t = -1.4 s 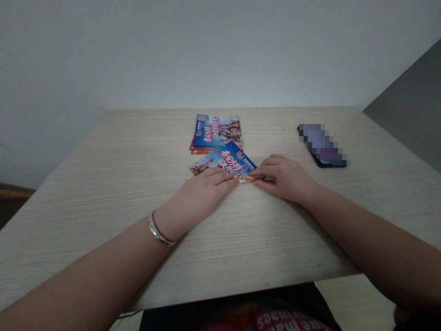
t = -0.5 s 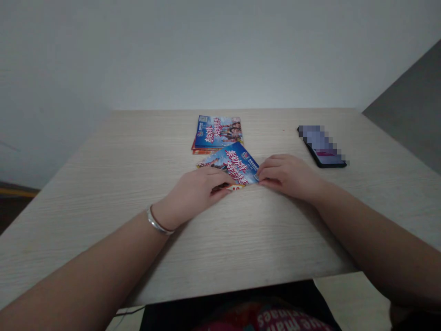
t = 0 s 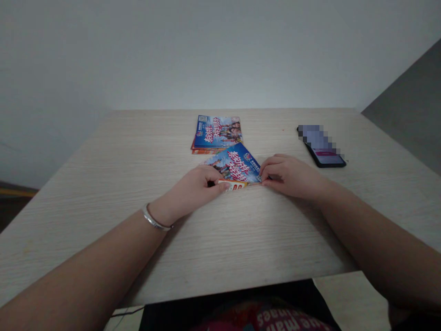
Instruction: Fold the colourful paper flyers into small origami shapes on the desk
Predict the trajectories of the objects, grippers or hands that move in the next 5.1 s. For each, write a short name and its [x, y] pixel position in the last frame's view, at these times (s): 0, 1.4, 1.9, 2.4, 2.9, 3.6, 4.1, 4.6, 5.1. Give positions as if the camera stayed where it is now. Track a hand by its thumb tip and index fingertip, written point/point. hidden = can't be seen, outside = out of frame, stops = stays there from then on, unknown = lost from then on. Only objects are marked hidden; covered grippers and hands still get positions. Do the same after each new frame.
colourful folded paper flyer: [232, 167] [224, 166] [224, 165] [224, 165] [224, 165] [222, 161] stops
left hand: [229, 183]/[223, 194] [223, 189]/[229, 182] [219, 191]/[229, 179] [218, 190]/[228, 179] [218, 190]/[229, 179] [230, 193]/[237, 176] [231, 193]/[234, 176] [233, 194]/[233, 178] [234, 196]/[234, 178]
right hand: [263, 181]/[263, 185] [245, 180]/[242, 181] [245, 179]/[242, 180] [246, 180]/[243, 180] [252, 178]/[246, 178] [257, 174]/[244, 174] [257, 174]/[252, 175] [251, 176]/[257, 182] [248, 179]/[244, 179]

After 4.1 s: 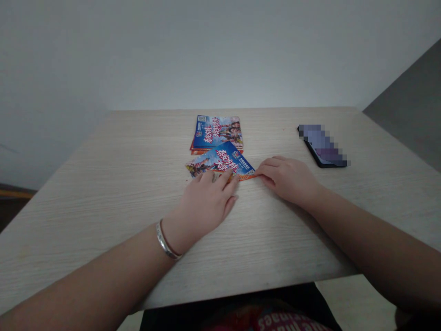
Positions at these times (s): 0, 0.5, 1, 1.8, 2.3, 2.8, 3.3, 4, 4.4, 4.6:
right hand: [261, 176]/[256, 177] [255, 178]/[262, 184] [253, 181]/[248, 182] [257, 177]/[252, 177] [258, 177]/[254, 179] [257, 178]/[252, 178] [260, 176]/[252, 177] [268, 172]/[260, 173] [261, 177]/[256, 179] [261, 178]/[258, 180]

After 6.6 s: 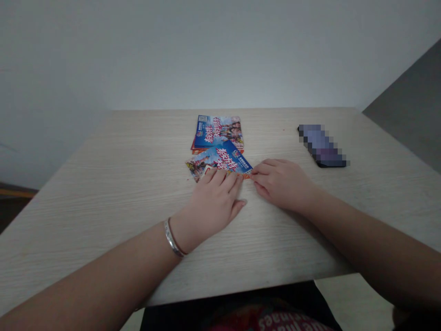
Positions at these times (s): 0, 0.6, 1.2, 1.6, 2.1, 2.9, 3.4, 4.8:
colourful folded paper flyer: [223, 162] [226, 158] [226, 158] [226, 158] [227, 157] [231, 157] [233, 159] [240, 163]
left hand: [244, 201]/[242, 178] [244, 201]/[242, 175] [243, 201]/[242, 174] [243, 201]/[241, 175] [238, 197]/[234, 173] [217, 189]/[210, 179] [230, 190]/[217, 187] [245, 203]/[247, 187]
right hand: [254, 182]/[252, 181] [251, 184]/[249, 182] [251, 185]/[248, 181] [251, 185]/[248, 181] [253, 183]/[251, 182] [259, 181]/[254, 180] [269, 176]/[263, 172] [263, 169]/[266, 142]

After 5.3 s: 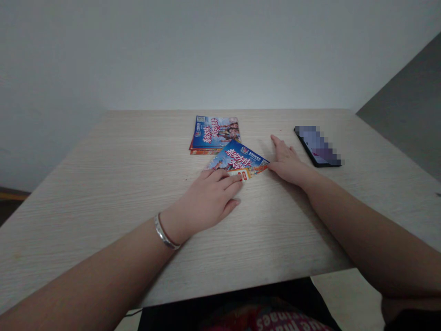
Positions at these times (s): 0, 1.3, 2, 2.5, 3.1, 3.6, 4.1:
colourful folded paper flyer: [236, 164] [242, 192] [242, 199] [239, 197] [239, 198] [245, 174] [252, 170]
left hand: [239, 202]/[242, 187] [236, 193]/[234, 166] [238, 199]/[233, 173] [235, 197]/[227, 171] [234, 198]/[227, 171] [232, 189]/[224, 169] [228, 190]/[229, 187]
right hand: [268, 165]/[269, 137] [251, 181]/[238, 179] [251, 183]/[244, 181] [256, 181]/[248, 182] [272, 184]/[267, 191] [254, 182]/[243, 169] [248, 185]/[239, 169]

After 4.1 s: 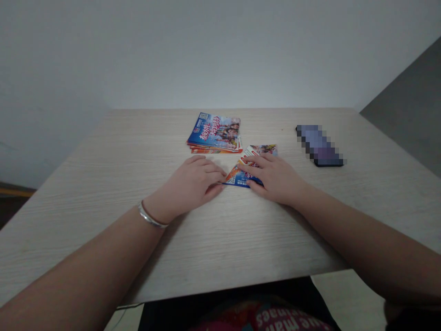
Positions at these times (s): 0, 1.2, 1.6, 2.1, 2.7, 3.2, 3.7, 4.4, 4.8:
left hand: [226, 187]/[227, 184] [224, 187]/[227, 178] [226, 182]/[226, 180] [227, 189]/[232, 179] [229, 192]/[233, 179] [227, 195]/[235, 179] [228, 195]/[232, 179] [225, 188]/[227, 180] [223, 191]/[227, 182]
right hand: [247, 182]/[238, 166] [258, 186]/[257, 187] [255, 171]/[255, 177] [254, 169]/[254, 171] [246, 174]/[239, 171] [251, 179]/[242, 176] [250, 180]/[243, 178] [250, 181]/[242, 178] [252, 181]/[239, 177]

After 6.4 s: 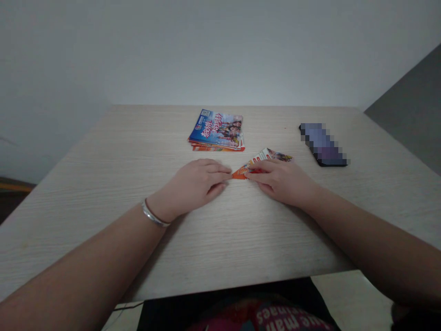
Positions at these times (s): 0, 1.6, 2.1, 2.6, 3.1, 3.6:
left hand: [226, 185]/[233, 178] [224, 187]/[232, 180] [219, 185]/[224, 180] [233, 189]/[235, 185] [235, 192]/[239, 183] [233, 194]/[240, 181]

